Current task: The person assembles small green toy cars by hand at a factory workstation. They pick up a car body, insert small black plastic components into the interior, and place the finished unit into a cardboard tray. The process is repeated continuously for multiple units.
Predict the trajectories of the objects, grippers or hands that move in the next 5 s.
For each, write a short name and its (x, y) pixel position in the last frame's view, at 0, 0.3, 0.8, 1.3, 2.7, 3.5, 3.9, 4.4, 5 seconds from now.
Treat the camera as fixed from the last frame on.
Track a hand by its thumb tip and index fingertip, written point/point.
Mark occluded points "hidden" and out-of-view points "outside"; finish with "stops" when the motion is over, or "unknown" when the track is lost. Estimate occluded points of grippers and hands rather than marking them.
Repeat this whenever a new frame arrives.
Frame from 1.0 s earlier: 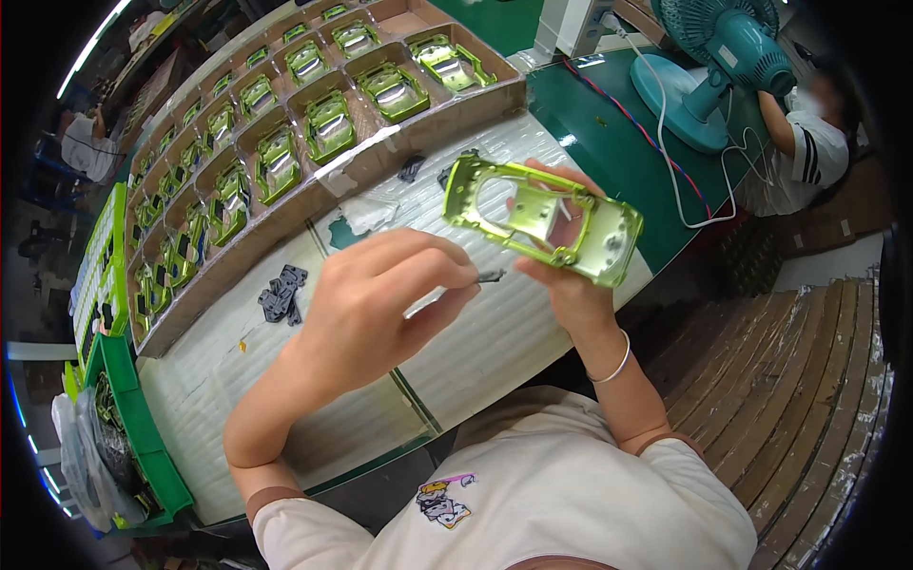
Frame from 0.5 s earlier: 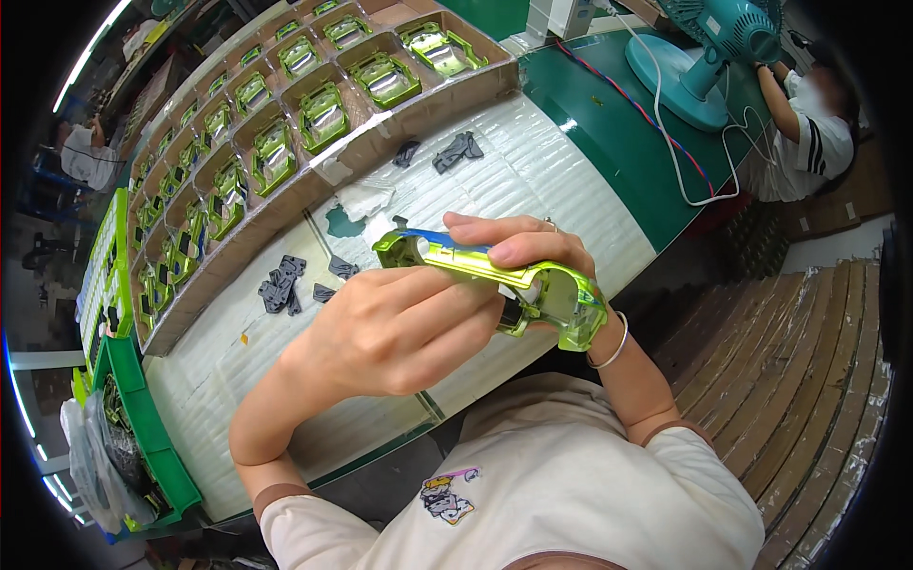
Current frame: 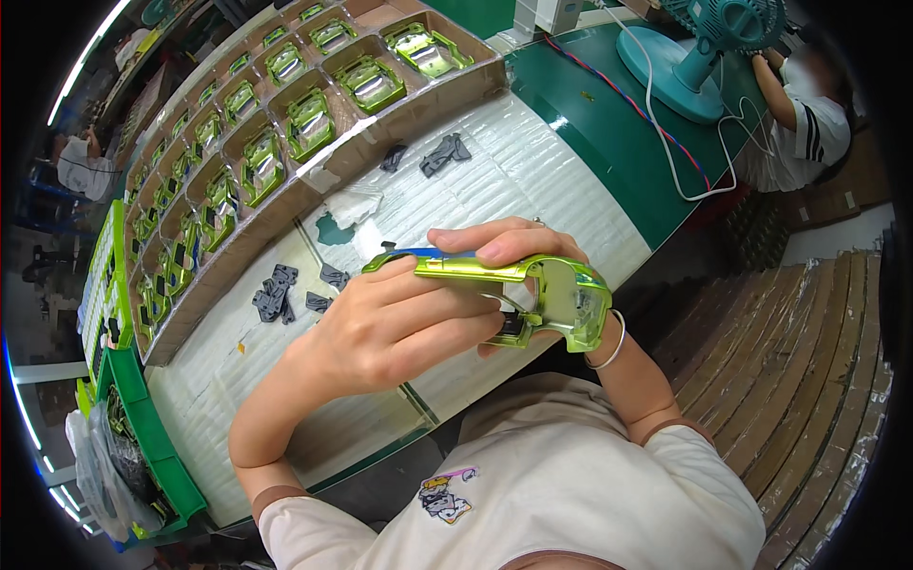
green toy car body: (492, 292) (496, 281) (496, 275) (517, 292) (538, 293) (506, 205) (495, 214) (478, 230) (476, 234)
small black plastic insert: (509, 323) (515, 314) (510, 311) (492, 277) (523, 259) hidden hidden hidden hidden
small black plastic insert: (392, 157) (392, 157) (392, 157) (392, 157) (392, 157) (388, 164) (385, 168) (476, 218) (477, 212)
left hand: (466, 334)/(485, 318) (464, 334)/(498, 305) (466, 324)/(490, 302) (465, 270)/(471, 223) (500, 348)/(497, 250) (401, 173)/(386, 152) (398, 179)/(407, 154) (455, 238)/(444, 226) (459, 228)/(443, 217)
right hand: (477, 348)/(477, 255) (482, 347)/(476, 233) (475, 341)/(480, 219) (481, 300)/(475, 250) (533, 258)/(531, 237) (500, 237)/(519, 150) (481, 262)/(512, 160) (467, 289)/(492, 183) (471, 276)/(491, 183)

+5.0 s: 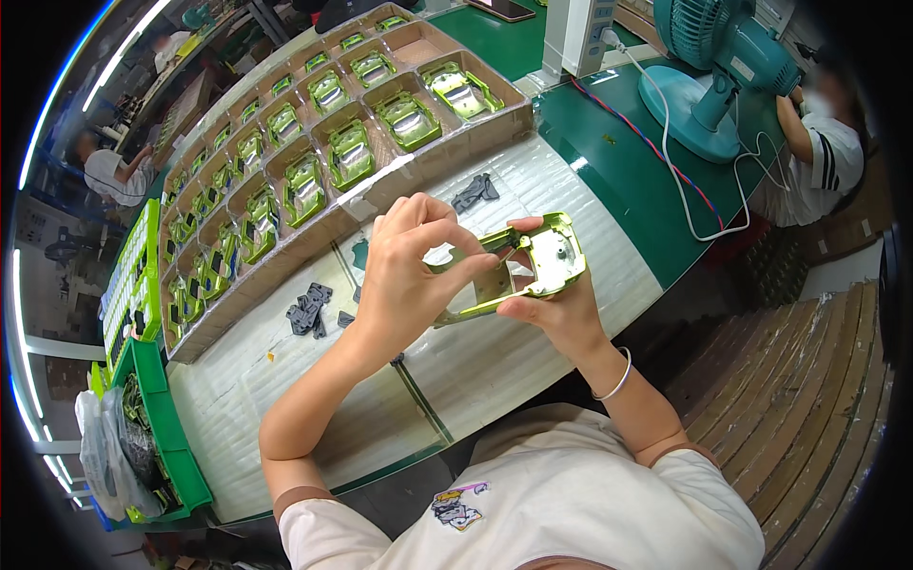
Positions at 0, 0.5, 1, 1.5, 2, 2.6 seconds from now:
green toy car body: (499, 271) (494, 270) (495, 267) (489, 269) (485, 275) (438, 273)
left hand: (484, 264)/(470, 253) (474, 268)/(463, 256) (474, 262)/(459, 250) (472, 257)/(455, 256) (480, 259)/(477, 239) (437, 250)/(438, 228)
right hand: (493, 308)/(515, 224) (487, 311)/(511, 227) (485, 315)/(511, 225) (480, 323)/(506, 232) (470, 324)/(503, 241) (491, 322)/(471, 220)

